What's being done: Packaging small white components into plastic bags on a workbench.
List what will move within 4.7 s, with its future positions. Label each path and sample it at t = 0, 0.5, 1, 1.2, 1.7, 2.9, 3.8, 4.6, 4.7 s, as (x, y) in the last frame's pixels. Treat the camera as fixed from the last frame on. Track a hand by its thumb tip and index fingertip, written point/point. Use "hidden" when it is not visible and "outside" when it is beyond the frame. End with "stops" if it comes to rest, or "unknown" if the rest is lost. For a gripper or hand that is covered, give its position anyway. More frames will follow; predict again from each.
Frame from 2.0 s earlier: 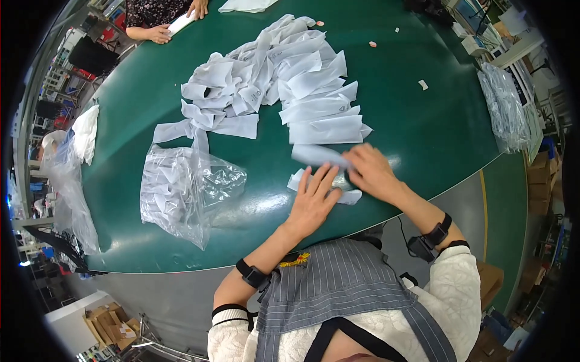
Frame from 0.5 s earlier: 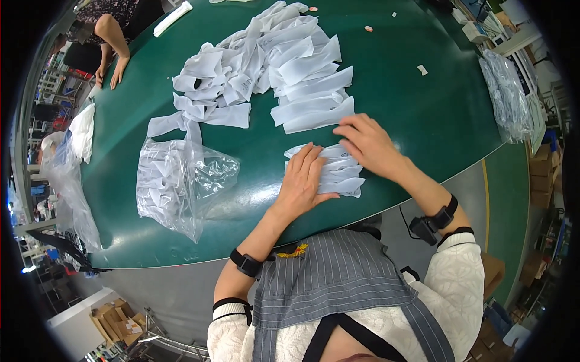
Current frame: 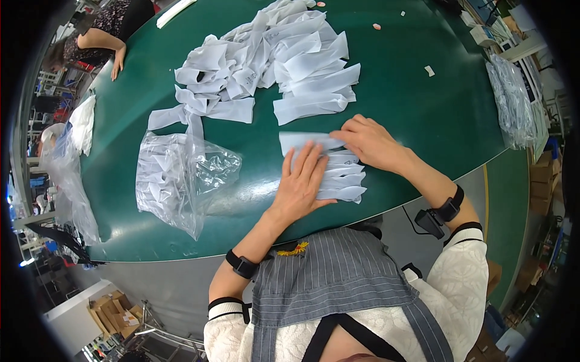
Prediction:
stack of white sleeves: (326, 172) (310, 166) (241, 198) (194, 181) hidden hidden hidden hidden hidden
left hand: (332, 200)/(326, 155) (308, 196)/(301, 156) (209, 212)/(203, 202) (209, 211)/(207, 203) (223, 221)/(218, 212) (340, 171)/(341, 153) (342, 186)/(336, 152) (334, 190)/(319, 143) (307, 192)/(287, 149)
right hand: (352, 144)/(340, 128) (330, 191)/(316, 146) (263, 218)/(241, 171) (220, 198)/(206, 161) (252, 175)/(241, 159) (351, 128)/(342, 117) (356, 146)/(352, 131) (352, 190)/(334, 146) (357, 184)/(338, 143)

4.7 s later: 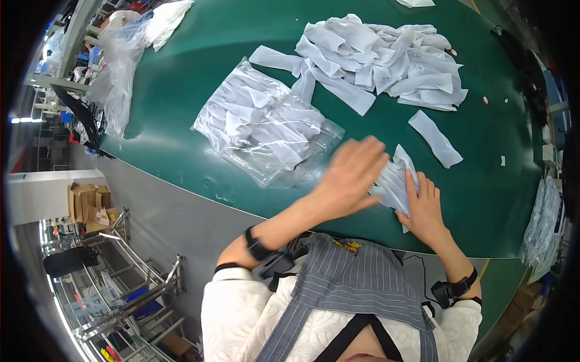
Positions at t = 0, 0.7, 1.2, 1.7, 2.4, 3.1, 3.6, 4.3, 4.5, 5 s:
clear plastic bag of white sleeves: (265, 127) (255, 118) (260, 120) stops
stack of white sleeves: (394, 184) (246, 134) hidden hidden hidden hidden hidden hidden hidden hidden
white sleeve: (435, 138) (435, 138) (430, 125) (406, 167) hidden hidden hidden hidden hidden hidden
white sleeve: hidden hidden hidden hidden (403, 113) (398, 114) (396, 157) hidden hidden hidden
white sleeve: hidden hidden hidden hidden (447, 135) (447, 135) (447, 135) (422, 131) (397, 163) hidden
left hand: (368, 196)/(380, 152) (265, 162)/(271, 156) (353, 178)/(362, 164) (392, 179)/(406, 168) (386, 200)/(397, 194) (384, 216)/(400, 191) (377, 217)/(393, 189) (382, 215)/(395, 188) (381, 212)/(393, 186) (375, 211)/(391, 183)
right hand: (402, 212)/(411, 170) (245, 158)/(243, 148) (420, 138)/(423, 128) (432, 97)/(435, 85) (415, 186)/(419, 167) (406, 157)/(409, 140) (380, 146)/(387, 130) (425, 150)/(428, 139) (401, 172)/(401, 158) (384, 220)/(400, 175)

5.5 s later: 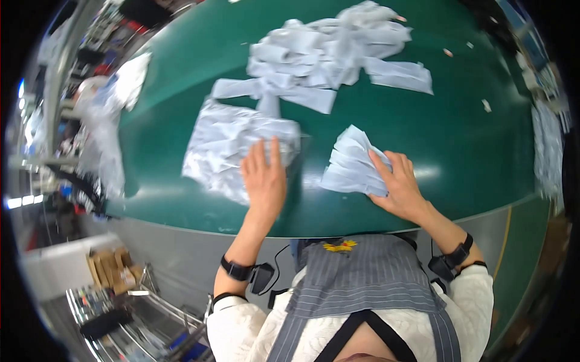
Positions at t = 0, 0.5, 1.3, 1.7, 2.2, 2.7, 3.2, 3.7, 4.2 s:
stack of white sleeves: (355, 165) (253, 144) hidden hidden hidden hidden hidden hidden hidden
stack of white sleeves: hidden hidden hidden hidden hidden (395, 180) (369, 192) (382, 164) (375, 171)
left hand: (278, 164)/(273, 146) (286, 170)/(292, 162) (370, 174)/(375, 166) (386, 156)/(389, 148) (385, 162)/(385, 156) (384, 173)/(387, 169) (368, 202)/(380, 190) (379, 177)/(388, 160) (376, 191)/(383, 165)
right hand: (370, 195)/(369, 154) (254, 162)/(251, 134) (391, 71)/(392, 63) (407, 132)/(410, 122) (391, 138)/(395, 135) (429, 122)/(430, 119) (413, 177)/(412, 158) (404, 137)/(399, 121) (396, 154)/(391, 145)

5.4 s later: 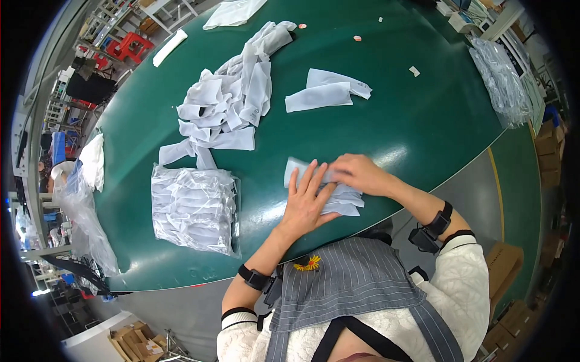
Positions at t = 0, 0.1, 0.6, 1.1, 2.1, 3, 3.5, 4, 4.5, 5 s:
clear plastic bag of white sleeves: (195, 210) (195, 210) (195, 210) (195, 210) (187, 213) (201, 209) (202, 213) (208, 213) (205, 215) (202, 220)
stack of white sleeves: (326, 192) (325, 191) (326, 190) (310, 186) (216, 228) hidden hidden hidden hidden hidden
white sleeve: (318, 98) (318, 98) (307, 167) hidden hidden hidden hidden hidden hidden hidden
left hand: (336, 213)/(333, 182) (335, 212)/(331, 179) (337, 214)/(322, 174) (309, 210)/(298, 179) (241, 239)/(239, 230) (245, 246)/(242, 238) (256, 198)/(252, 189) (240, 260)/(247, 261) (244, 264)/(256, 266) (192, 200)/(178, 186)
right hand: (341, 177)/(333, 165) (340, 163)/(330, 153) (337, 164)/(324, 153) (337, 207)/(320, 175) (241, 242)/(220, 221) (244, 244)/(243, 241) (251, 215)/(254, 211) (251, 244)/(250, 244) (241, 245)/(243, 247) (236, 230)/(244, 235)

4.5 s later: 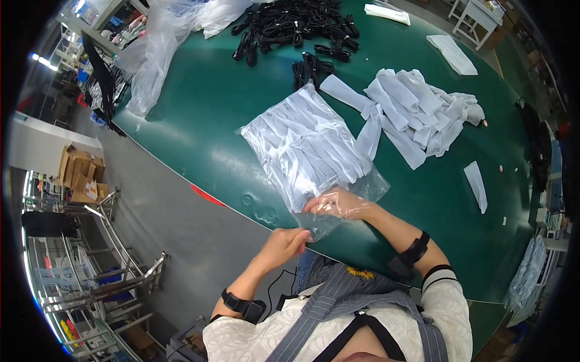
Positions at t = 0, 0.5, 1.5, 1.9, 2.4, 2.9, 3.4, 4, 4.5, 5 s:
clear plastic bag of white sleeves: (310, 156) (302, 157) (300, 139) (288, 128) (338, 161) (514, 262) (513, 263) hidden hidden hidden
left hand: (301, 227)/(305, 236) (314, 133)/(316, 110) (295, 204)/(302, 209) (286, 195)/(292, 195) (277, 175)/(295, 174) (513, 227)/(511, 206) (534, 245)/(541, 239) unknown
right hand: (317, 210)/(310, 212) (327, 195)/(323, 204) (305, 190)/(299, 198) (308, 199)/(300, 206) (356, 188)/(349, 215) (513, 289)/(503, 293) (491, 281)/(489, 278) unknown

